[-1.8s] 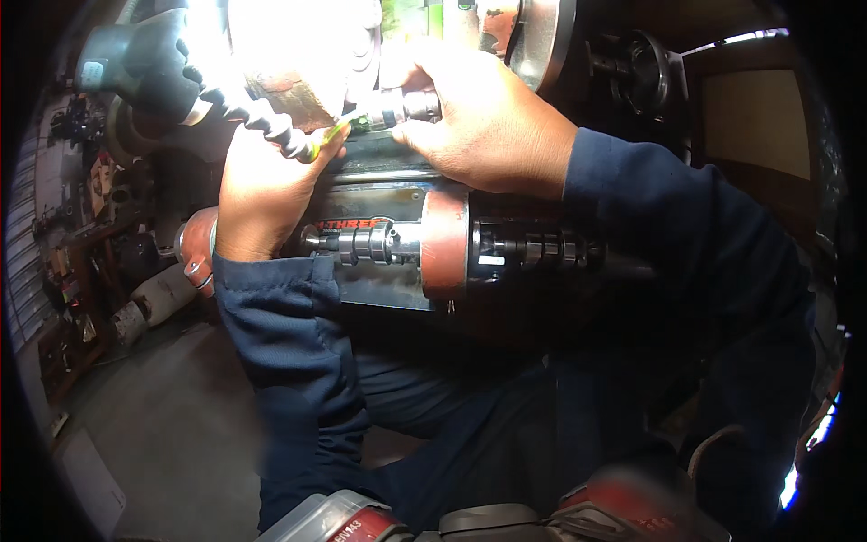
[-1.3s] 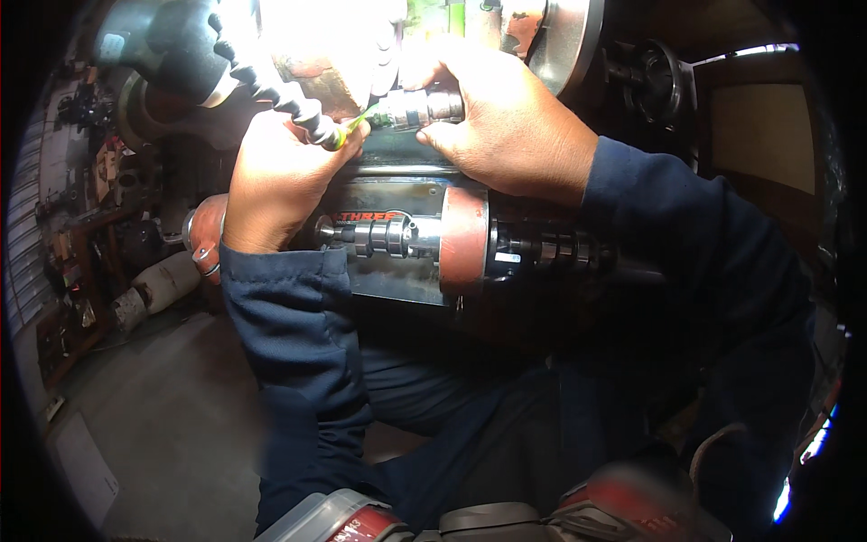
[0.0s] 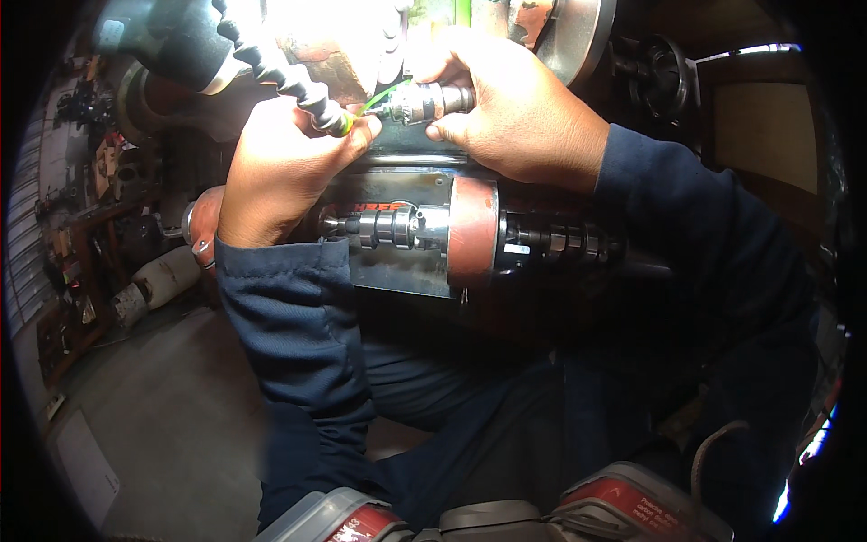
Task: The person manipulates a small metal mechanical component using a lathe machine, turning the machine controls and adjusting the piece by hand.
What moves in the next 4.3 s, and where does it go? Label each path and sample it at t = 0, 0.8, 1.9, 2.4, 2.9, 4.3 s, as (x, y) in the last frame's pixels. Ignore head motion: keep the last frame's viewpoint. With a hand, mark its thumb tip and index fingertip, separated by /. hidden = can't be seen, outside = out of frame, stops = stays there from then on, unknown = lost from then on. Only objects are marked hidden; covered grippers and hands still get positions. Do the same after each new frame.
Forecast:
short steel camshaft with gear end: (428, 103) (430, 100) (432, 89) (432, 82) (429, 80) (423, 82)
left hand: (375, 125)/(356, 128) (376, 125)/(355, 123) (383, 107)/(364, 100) (378, 109)/(357, 99) (375, 105)/(361, 93) (363, 105)/(364, 94)
right hand: (441, 118)/(435, 78) (444, 115)/(437, 76) (439, 102)/(438, 62) (382, 75)/(335, 28) (374, 65)/(333, 22) (380, 69)/(366, 49)

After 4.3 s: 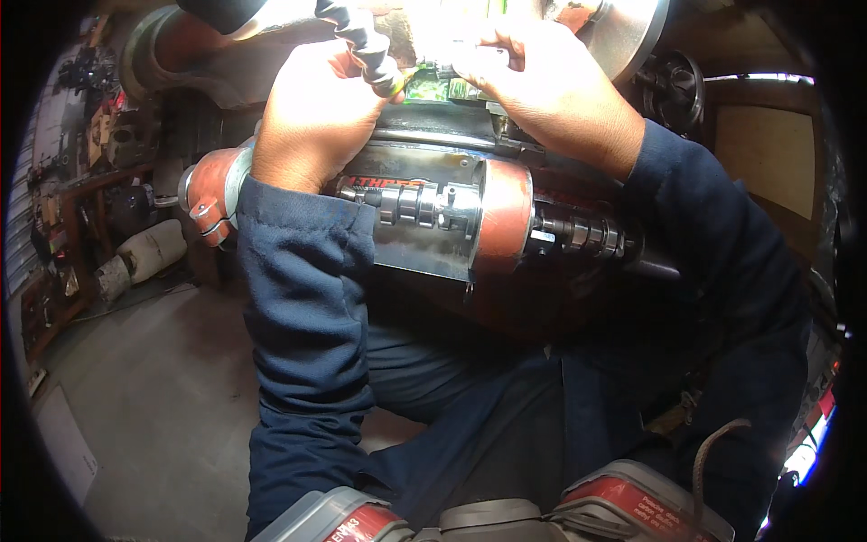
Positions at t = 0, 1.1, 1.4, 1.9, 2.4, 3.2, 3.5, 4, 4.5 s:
left hand: (395, 76)/(395, 66) (412, 77)/(407, 67) (410, 73)/(410, 64) (414, 75)/(403, 69) (397, 83)/(386, 67) (403, 79)/(401, 66) (412, 74)/(405, 64) (418, 79)/(406, 71) (417, 79)/(403, 67)
right hand: (428, 38)/(411, 20) (439, 23)/outside (446, 22)/outside (452, 22)/outside (458, 18)/outside (455, 13)/outside (468, 14)/outside (479, 33)/outside (485, 47)/outside

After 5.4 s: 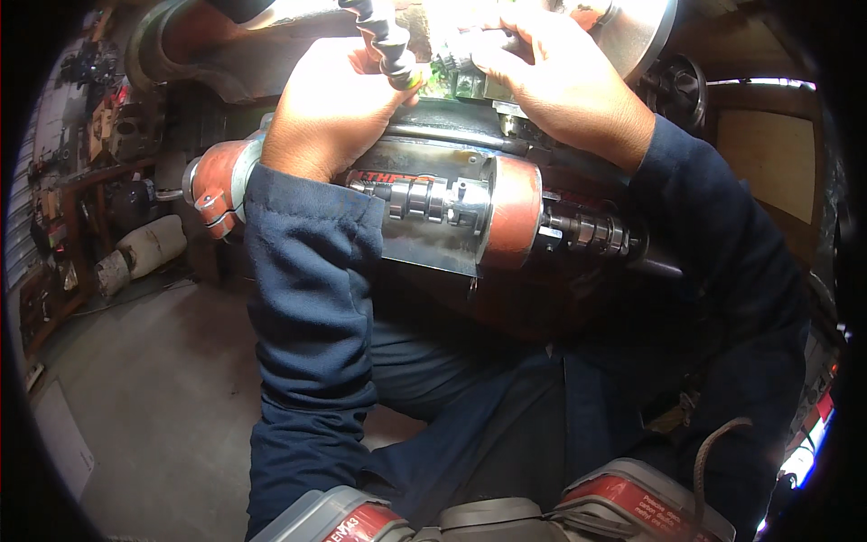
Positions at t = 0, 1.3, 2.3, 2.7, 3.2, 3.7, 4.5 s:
short steel camshaft with gear end: (474, 51) (478, 51) (479, 88) (468, 93) (477, 109) (472, 119) (532, 309)
left hand: (424, 76)/(413, 71) (417, 75)/(411, 68) (421, 87)/(410, 89) (421, 101)/(422, 94) (431, 112)/(434, 106) (432, 125)/(433, 117) (497, 287)/(541, 266)
right hand: (470, 23)/outside (482, 53)/(482, 37) (492, 120)/(481, 71) (504, 119)/(485, 78) (511, 117)/(484, 88) (496, 117)/(473, 94) (673, 418)/(716, 424)

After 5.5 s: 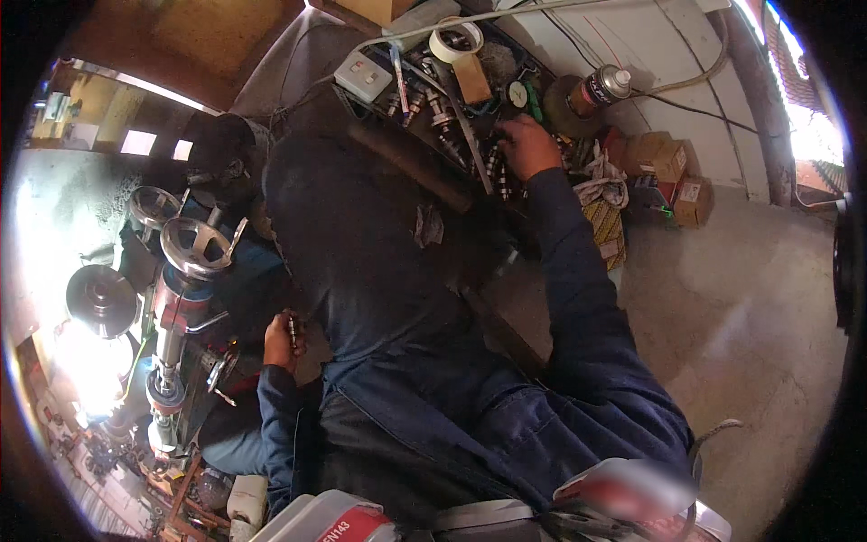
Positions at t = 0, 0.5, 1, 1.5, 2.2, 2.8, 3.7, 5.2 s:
short steel camshaft with gear end: (293, 332) (280, 322) (260, 343) (246, 366) (252, 369) (260, 376) (273, 363) (282, 348)
small thin metal hand tool: (499, 129) (488, 121) (268, 333) (255, 357) (260, 356) (270, 358) (277, 344) (285, 330)
left hand: (283, 311)/(293, 314) (261, 295)/(282, 300) (230, 331)/(254, 325) (219, 357)/(244, 347) (226, 359)/(245, 351) (243, 371)/(254, 362) (251, 351)/(267, 349) (270, 324)/(280, 334)
right hand: (500, 137)/(499, 125) (481, 110)/(475, 120) (269, 344)/(273, 342) (249, 357)/(259, 356) (255, 359)/(265, 358) (270, 370)/(273, 367) (277, 352)/(276, 344) (310, 353)/(280, 343)

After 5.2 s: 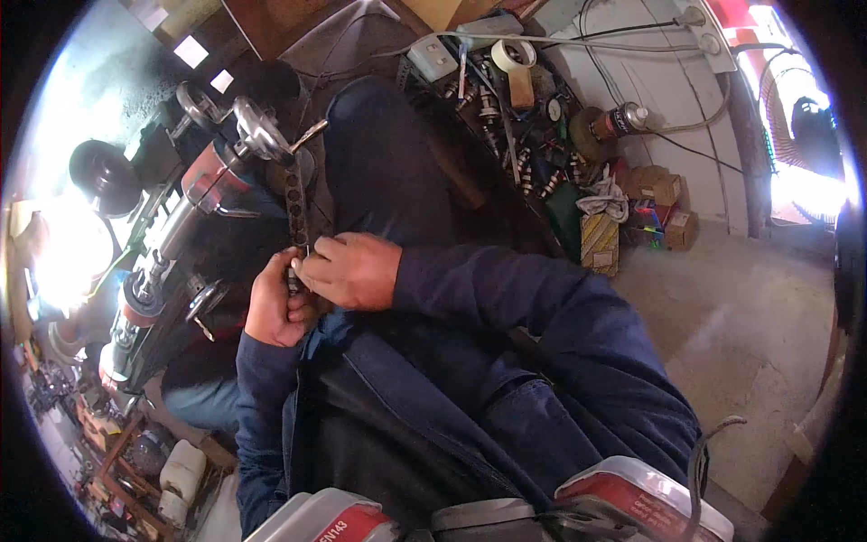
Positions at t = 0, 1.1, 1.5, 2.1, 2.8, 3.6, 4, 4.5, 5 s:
short steel camshaft with gear end: (294, 278) (310, 231) hidden hidden hidden hidden hidden hidden hidden
chrome handwheel with crank handle: (260, 129) (260, 129) (260, 129) (260, 129) (277, 98) (298, 89) (285, 98) (277, 104) (273, 107)
left hand: (288, 250)/(298, 260) (301, 205)/(315, 210) (322, 221)/(315, 211) (129, 349)/(123, 345) (124, 325)/(118, 316) (133, 333)/(128, 322) (134, 331)/(128, 327) (133, 331)/(127, 328) (136, 328)/(121, 323)
right hand: (327, 285)/(300, 265) (341, 209)/(335, 212) (480, 126)/(478, 124) (537, 128)/(541, 114) (283, 71)/(300, 53) (318, 80)/(365, 53) (305, 89)/(357, 60) (303, 94)/(344, 70) (302, 93)/(334, 78)

